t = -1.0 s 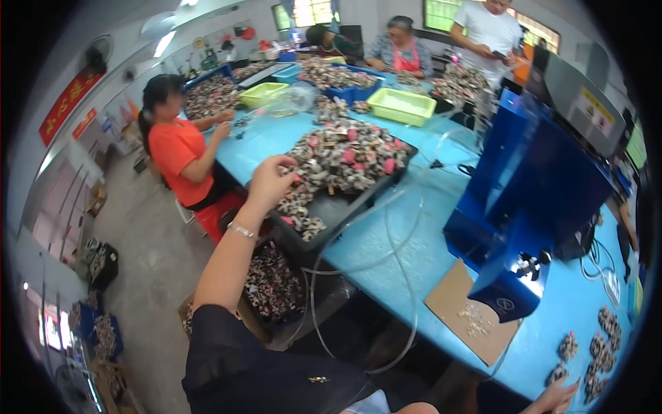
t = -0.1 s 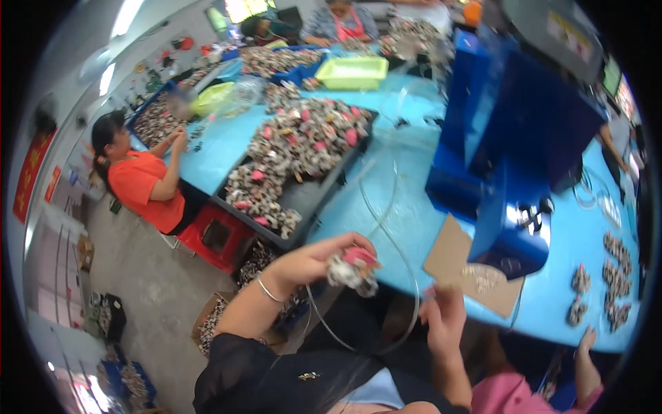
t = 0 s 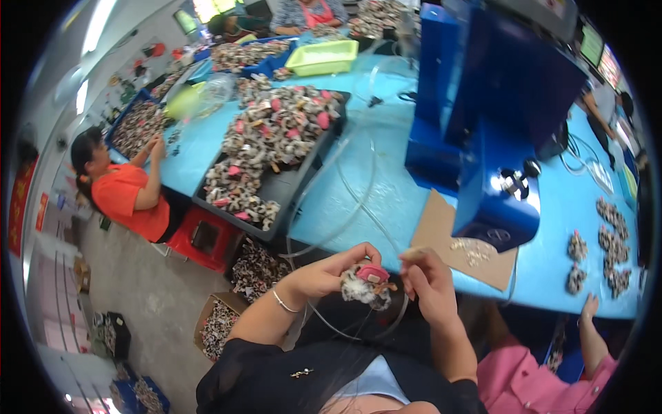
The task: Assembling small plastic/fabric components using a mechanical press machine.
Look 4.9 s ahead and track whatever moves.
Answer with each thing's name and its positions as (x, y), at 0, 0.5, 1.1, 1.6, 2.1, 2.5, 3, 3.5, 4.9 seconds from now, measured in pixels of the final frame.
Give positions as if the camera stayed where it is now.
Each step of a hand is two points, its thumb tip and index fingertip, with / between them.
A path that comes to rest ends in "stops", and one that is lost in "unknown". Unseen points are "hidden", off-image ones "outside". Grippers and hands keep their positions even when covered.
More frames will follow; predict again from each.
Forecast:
spotted plush toy with pink patch: (367, 285) (409, 316) (410, 306) (425, 287) (444, 271) (446, 268) (445, 267) (446, 268) (449, 262)
left hand: (362, 287)/(380, 265) (416, 336)/(443, 278) (418, 303)/(422, 301) (426, 282)/(431, 279) (443, 258)/(447, 257) (446, 249)/(450, 244) (445, 247)/(450, 241) (448, 247)/(452, 241) (454, 232)/(455, 237)
right hand: (408, 271)/(406, 262) (409, 313)/(411, 314) (429, 294)/(432, 300) (427, 294)/(444, 277) (443, 279)/(454, 269) (449, 270)/(462, 259) (451, 268)/(464, 255) (452, 268)/(466, 254) (450, 259)/(463, 251)

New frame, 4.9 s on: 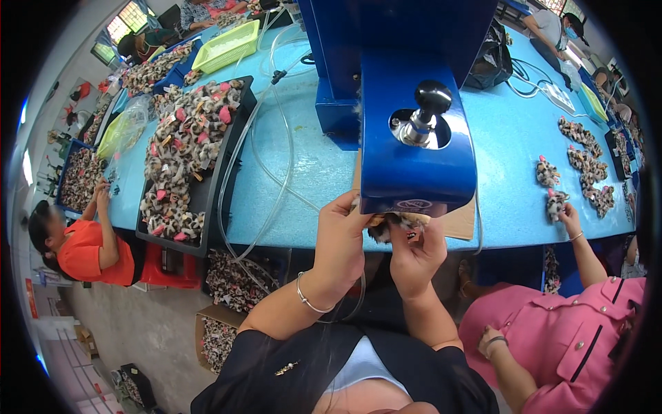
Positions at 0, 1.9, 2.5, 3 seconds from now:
spotted plush toy with pink patch: (391, 225) (526, 199) stops
spotted plush toy with pink patch: hidden (282, 240) (363, 284) (370, 250)
left hand: (379, 194)/(385, 198) (276, 261)/(283, 259) (370, 287)/(371, 271) (370, 246)/(374, 243)
right hand: (390, 223)/(401, 211) (341, 255)/(336, 254) (379, 266)/(383, 268) (375, 263)/(379, 248)

